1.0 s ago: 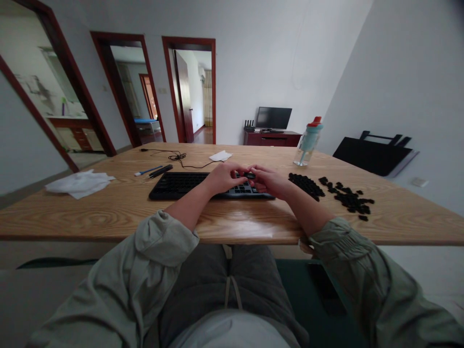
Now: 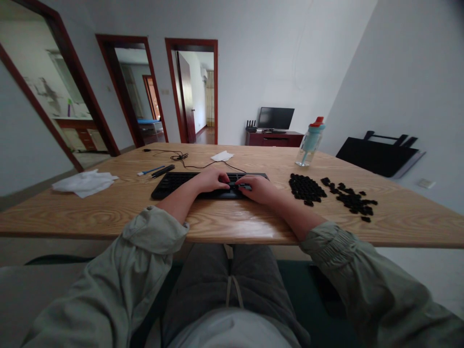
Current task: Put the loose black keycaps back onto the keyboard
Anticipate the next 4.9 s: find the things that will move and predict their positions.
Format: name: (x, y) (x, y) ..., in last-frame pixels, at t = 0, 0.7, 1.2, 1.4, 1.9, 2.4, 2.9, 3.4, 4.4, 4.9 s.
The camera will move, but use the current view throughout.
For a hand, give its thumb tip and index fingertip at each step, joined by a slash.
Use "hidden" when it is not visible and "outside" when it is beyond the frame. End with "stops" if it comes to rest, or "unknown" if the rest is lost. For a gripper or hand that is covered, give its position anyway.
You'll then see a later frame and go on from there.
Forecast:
wide black keycap: (233, 185) (236, 176) (234, 176) (233, 176) (234, 175) (232, 175) (233, 176) stops
left hand: (230, 188)/(229, 185) (231, 179)/(233, 177) (229, 178)/(232, 176) (229, 178)/(232, 177) (225, 181)/(234, 179) (228, 178)/(233, 176) (229, 179)/(233, 178) (227, 181)/(232, 181) (200, 255)/(220, 247) unknown
right hand: (241, 188)/(235, 185) (241, 178)/(236, 177) (238, 178)/(235, 176) (238, 178)/(234, 178) (240, 182)/(232, 180) (237, 177)/(233, 177) (238, 178)/(233, 178) (240, 181)/(233, 180) (239, 178)/(233, 176) (270, 153)/(259, 145)

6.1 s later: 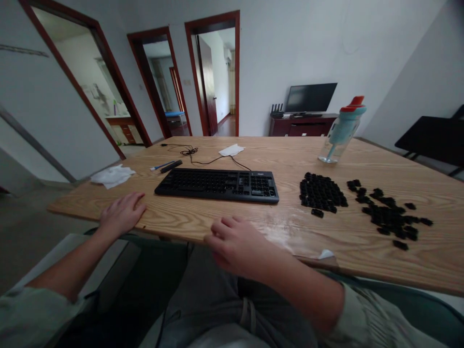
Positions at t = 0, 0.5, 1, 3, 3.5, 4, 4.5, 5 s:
black keycap: hidden hidden hidden (365, 198) (244, 170) (237, 175) (231, 171) (234, 170)
left hand: (144, 202)/(142, 196) (148, 211)/(154, 203) (144, 229)/(162, 210) (167, 173)/(163, 164) (224, 173)/(231, 164) (233, 181)/(239, 173) (234, 179)/(239, 166) (232, 179)/(237, 166)

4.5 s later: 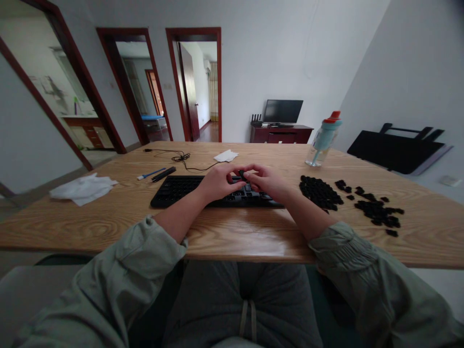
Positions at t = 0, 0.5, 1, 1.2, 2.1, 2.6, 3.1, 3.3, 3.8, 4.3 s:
black keycap: (240, 175) (242, 174) (270, 190) (275, 195) (277, 195) stops
left hand: (244, 183)/(247, 170) (241, 183)/(245, 170) (276, 198)/(276, 187) (281, 201)/(280, 193) (281, 203)/(278, 196) (269, 192)/(272, 191) (266, 193)/(273, 193) stops
right hand: (243, 174)/(240, 173) (249, 170)/(250, 171) (279, 162)/(279, 163) (280, 184)/(279, 185) (283, 203)/(278, 198) (285, 199)/(278, 192) (283, 199)/(278, 193) (283, 199)/(279, 192) (283, 197)/(279, 194) (286, 197)/(282, 196)

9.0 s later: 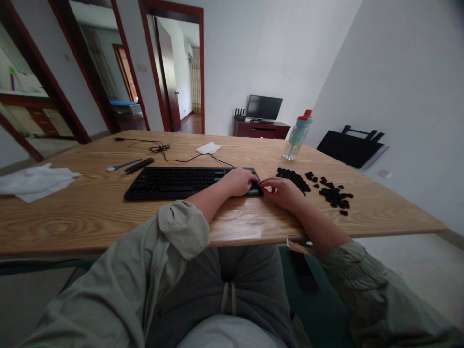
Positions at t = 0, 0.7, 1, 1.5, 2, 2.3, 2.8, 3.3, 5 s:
left hand: (251, 183)/(258, 183) (262, 190)/(258, 184) (258, 189)/(259, 182) (186, 164)/(187, 159) (180, 164)/(180, 161) (180, 164)/(180, 161) (179, 164)/(180, 161) (179, 164)/(180, 162) (72, 302)/(65, 319)
right hand: (264, 190)/(258, 190) (270, 191)/(260, 188) (261, 189)/(262, 190) (263, 186)/(262, 184) (263, 187)/(261, 187) (264, 189)/(259, 186) (263, 189)/(258, 186) (263, 195)/(257, 186) (271, 190)/(264, 180)

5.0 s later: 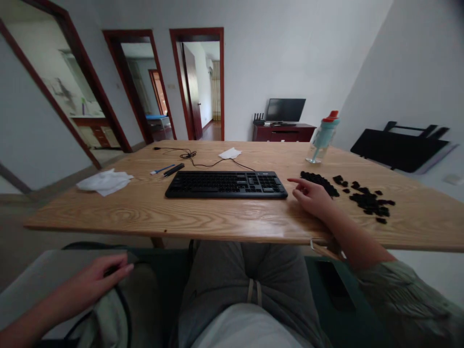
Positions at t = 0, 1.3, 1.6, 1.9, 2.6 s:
long black spacebar keycap: (174, 169) (173, 170) (176, 166) (176, 161) (286, 158)
left hand: (135, 269)/(128, 283) (170, 178)/(164, 180) (167, 166)/(164, 169) (168, 156)/(165, 156) (268, 177)/(268, 170)
right hand: (294, 192)/(287, 182) (295, 193)/(290, 188) (295, 191)/(290, 187) (294, 190)/(288, 186) (276, 164)/(265, 167)

